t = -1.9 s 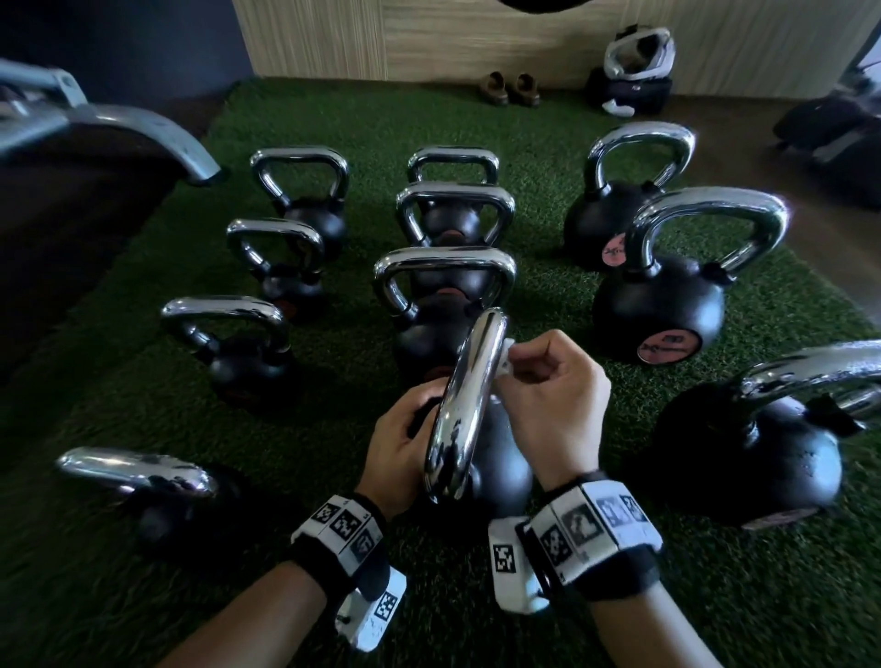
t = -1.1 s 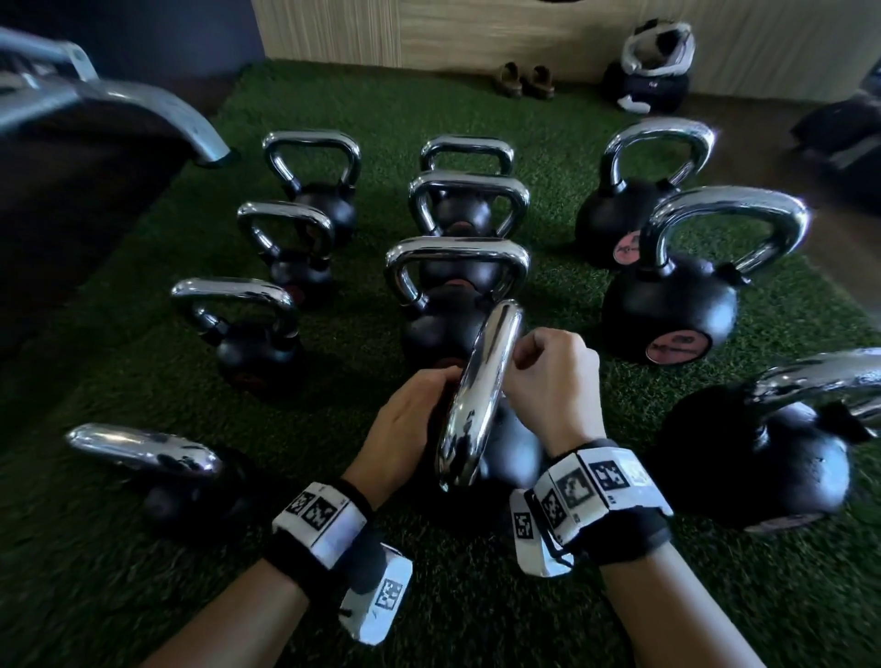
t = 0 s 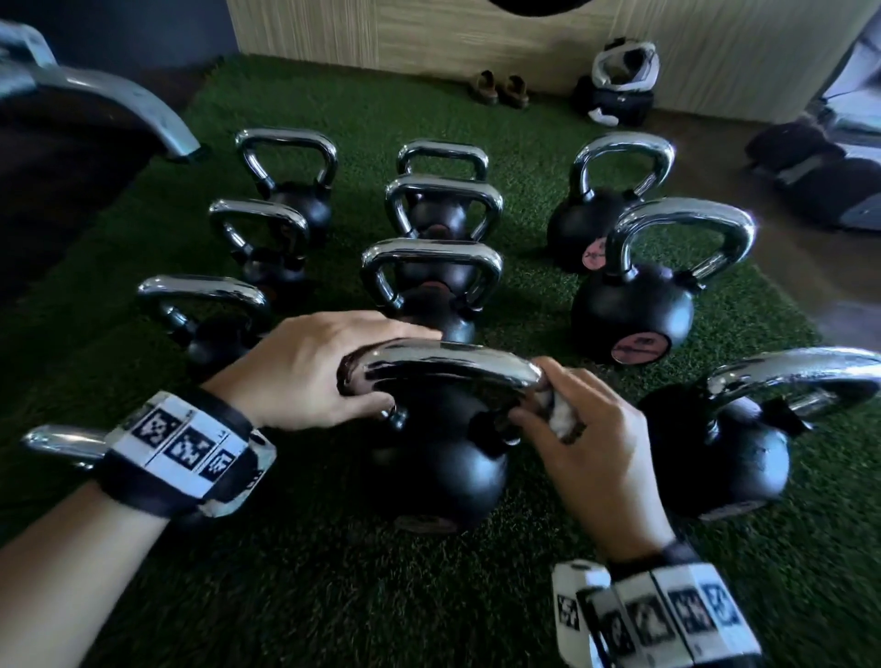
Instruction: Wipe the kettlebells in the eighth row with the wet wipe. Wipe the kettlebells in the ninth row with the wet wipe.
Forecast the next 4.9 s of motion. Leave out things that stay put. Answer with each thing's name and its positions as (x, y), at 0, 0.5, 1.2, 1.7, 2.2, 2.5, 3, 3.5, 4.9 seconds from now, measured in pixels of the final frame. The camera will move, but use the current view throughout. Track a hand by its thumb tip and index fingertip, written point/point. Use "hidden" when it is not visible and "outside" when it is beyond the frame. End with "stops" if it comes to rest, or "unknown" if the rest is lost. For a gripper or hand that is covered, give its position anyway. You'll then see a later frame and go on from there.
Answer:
white wet wipe: (559, 410) (561, 400) outside outside (836, 360) (851, 361) (870, 402) (830, 450) (852, 348)
black kettlebell with chrome handle: (730, 438) (730, 438) (730, 438) (746, 434) (754, 440) (758, 440) (755, 437) (767, 436) (770, 453)
left hand: (396, 407)/(434, 330) (392, 414)/(403, 358) (673, 470)/(652, 386) (740, 425)/(690, 413) (722, 422)/(709, 426) (729, 425)/(699, 416) (732, 425)/(693, 415) (727, 439)/(698, 447) (854, 367)/(849, 376)
right hand: (517, 421)/(529, 364) (513, 414)/(526, 353) outside outside (861, 380)/(837, 346) outside/(854, 348) outside/(879, 367) (832, 442)/(839, 423) (779, 408)/(779, 407)

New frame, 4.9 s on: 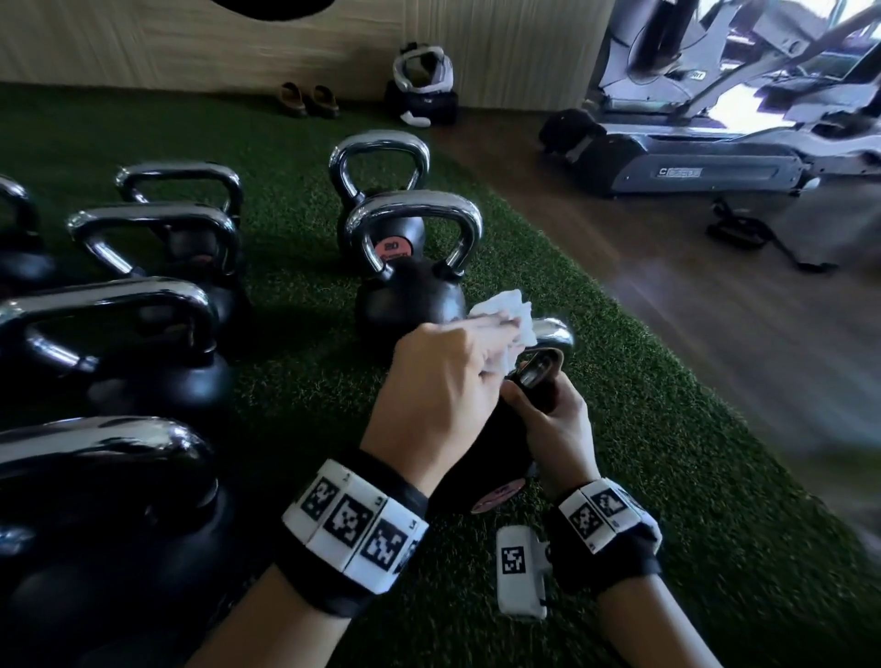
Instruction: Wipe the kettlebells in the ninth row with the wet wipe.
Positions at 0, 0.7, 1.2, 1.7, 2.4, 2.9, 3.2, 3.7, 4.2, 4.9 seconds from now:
white wet wipe: (507, 320) (401, 373) (405, 432) (424, 361) (447, 341) (470, 330) (494, 385) (501, 458) (467, 438) (520, 401)
black kettlebell with chrome handle: (498, 434) (478, 423) (483, 431) (493, 434) (477, 424) (497, 417) (507, 425) (477, 417) (526, 469) (526, 469)
left hand: (509, 339)/(512, 348) (408, 398)/(405, 375) (422, 434)/(411, 418) (436, 354)/(425, 348) (445, 329)/(441, 324) (474, 327)/(455, 312) (503, 378)/(496, 366) (501, 465)/(506, 462) (480, 438)/(470, 415) (459, 433)/(477, 406)
right hand: (504, 385)/(516, 380) (500, 386)/(518, 384) (498, 386)/(515, 382) (519, 494)/(519, 467) (484, 413)/(483, 387) (485, 416)/(486, 391) (493, 418)/(487, 395) (489, 418)/(493, 408) (557, 403)/(546, 391) (550, 408)/(546, 376)

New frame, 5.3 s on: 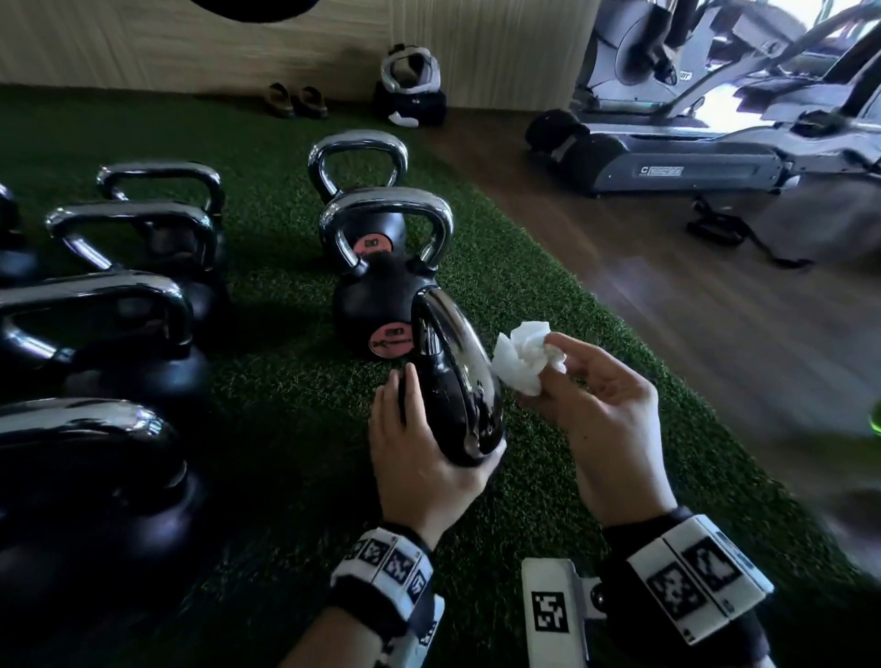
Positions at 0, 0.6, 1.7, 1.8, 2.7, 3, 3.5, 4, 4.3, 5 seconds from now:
white wet wipe: (524, 357) (477, 342) (461, 294) (470, 313) (451, 434) (454, 413) (396, 411) (460, 359) (471, 328) (483, 318)
black kettlebell with chrome handle: (452, 402) (443, 403) (444, 403) (443, 405) (442, 406) (440, 410) (433, 409) (437, 410) stops
left hand: (506, 449)/(416, 372) (458, 458)/(437, 361) (458, 459)/(432, 373) (457, 457)/(432, 369) (453, 464)/(422, 370) (452, 455)/(431, 375) (447, 452)/(427, 365) (447, 448)/(424, 359) stops
right hand: (543, 367)/(544, 343) (478, 345)/(482, 332) (473, 306)/(471, 282) (473, 328)/(468, 304) (455, 447)/(450, 435) (457, 403)/(440, 375) (432, 414)/(411, 415) (443, 372)/(440, 358) (447, 352)/(468, 338) (461, 325)/(463, 329)

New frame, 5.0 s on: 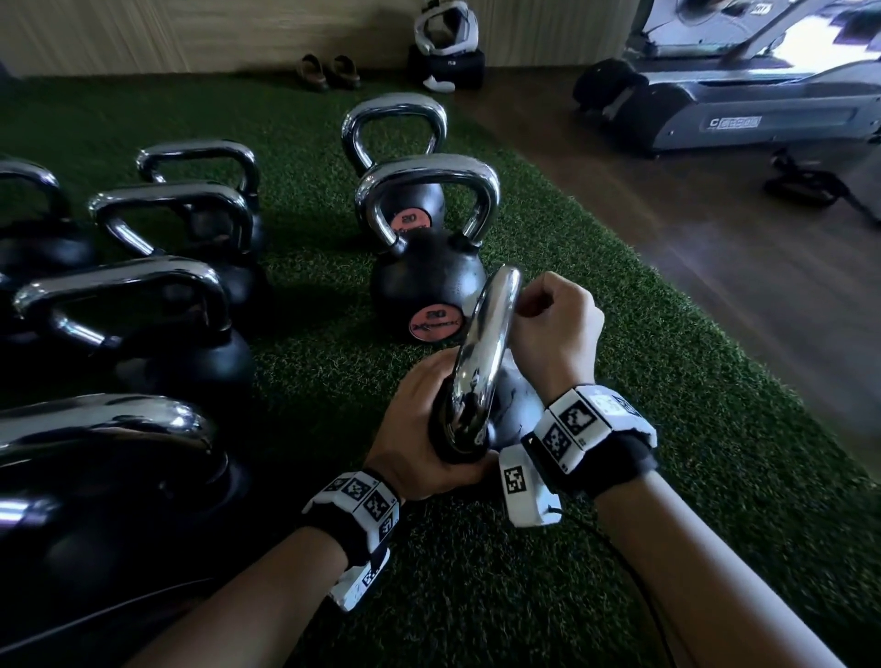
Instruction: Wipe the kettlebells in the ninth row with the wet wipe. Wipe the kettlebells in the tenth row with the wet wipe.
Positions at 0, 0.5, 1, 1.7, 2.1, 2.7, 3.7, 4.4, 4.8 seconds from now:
white wet wipe: (539, 300) (546, 292) (534, 278) (598, 292) (561, 148) (491, 149) (480, 164) (502, 219) (506, 222)
black kettlebell with chrome handle: (486, 393) (490, 397) (490, 394) (468, 405) stops
black kettlebell with chrome handle: (428, 256) (428, 256) (428, 256) (428, 256) (428, 256) (431, 242) (431, 223) (444, 203) (450, 197)
left hand: (501, 441)/(467, 346) (498, 454)/(456, 347) (499, 412)/(496, 349) (382, 323)/(446, 263) (340, 214)/(354, 219) (403, 271)/(377, 259) (422, 250)/(400, 236) (426, 247)/(399, 235) (385, 270)/(382, 269)
right hand: (512, 308)/(515, 312) (547, 296)/(542, 283) (521, 296)/(494, 269) (581, 308)/(559, 258) (550, 165)/(543, 133) (501, 153)/(484, 142) (472, 163)/(466, 146) (499, 212)/(494, 196) (503, 209)/(500, 211)

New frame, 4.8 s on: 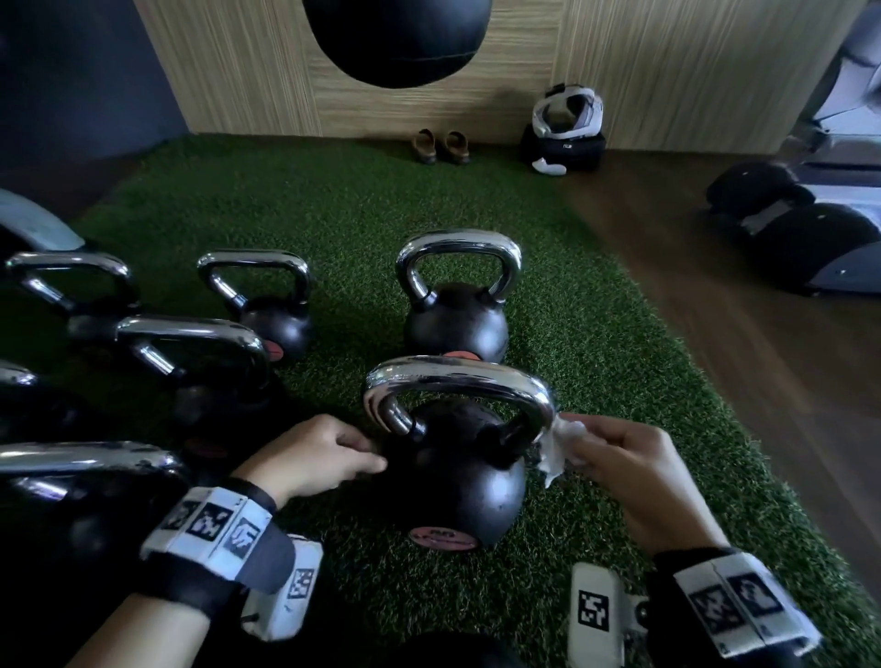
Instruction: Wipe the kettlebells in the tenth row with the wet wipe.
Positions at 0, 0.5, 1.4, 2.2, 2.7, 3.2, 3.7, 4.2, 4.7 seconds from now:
white wet wipe: (557, 446) (509, 391) (436, 346) (374, 434) (372, 415) (428, 363) (432, 352) (430, 348) (416, 459)
left hand: (389, 464)/(386, 462) (475, 362)/(497, 368) (428, 373)/(444, 344) (370, 424)/(380, 407) (393, 421)/(389, 403) (436, 364)/(438, 373) (433, 351)/(444, 342) (424, 352)/(429, 332) (415, 465)/(418, 447)
right hand: (556, 429)/(554, 424) (527, 407)/(523, 375) (489, 454)/(501, 436) (491, 455)/(499, 430) (492, 472)/(505, 451) (471, 480)/(464, 444) (466, 478)/(480, 408) stops

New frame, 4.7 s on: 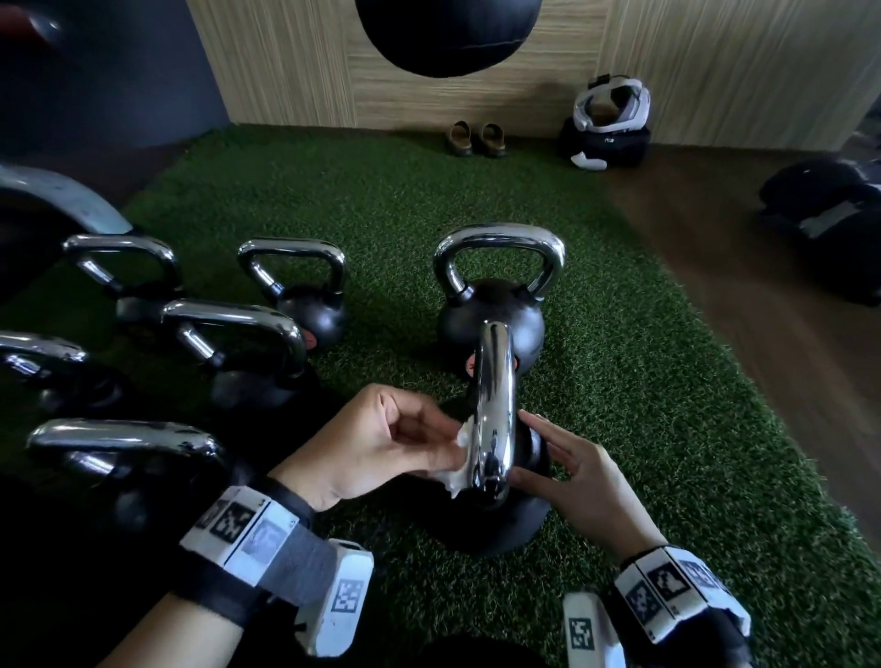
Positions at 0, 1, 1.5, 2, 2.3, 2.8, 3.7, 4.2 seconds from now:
white wet wipe: (457, 459) (479, 369) (565, 371) (538, 388) (521, 388) (520, 367) (490, 420) (473, 467)
left hand: (456, 465)/(459, 447) (470, 377)/(465, 365) (434, 439)/(454, 376) (519, 491)/(487, 403) (491, 500)/(480, 404) (494, 508)/(489, 393) (486, 504)/(481, 394) (487, 507)/(481, 403)
right hand: (502, 482)/(517, 409) (526, 411)/(528, 354) (575, 377)/(581, 343) (536, 405)/(545, 363) (514, 392)/(524, 370) (515, 366)/(522, 345) (490, 426)/(493, 403) (469, 485)/(491, 466)

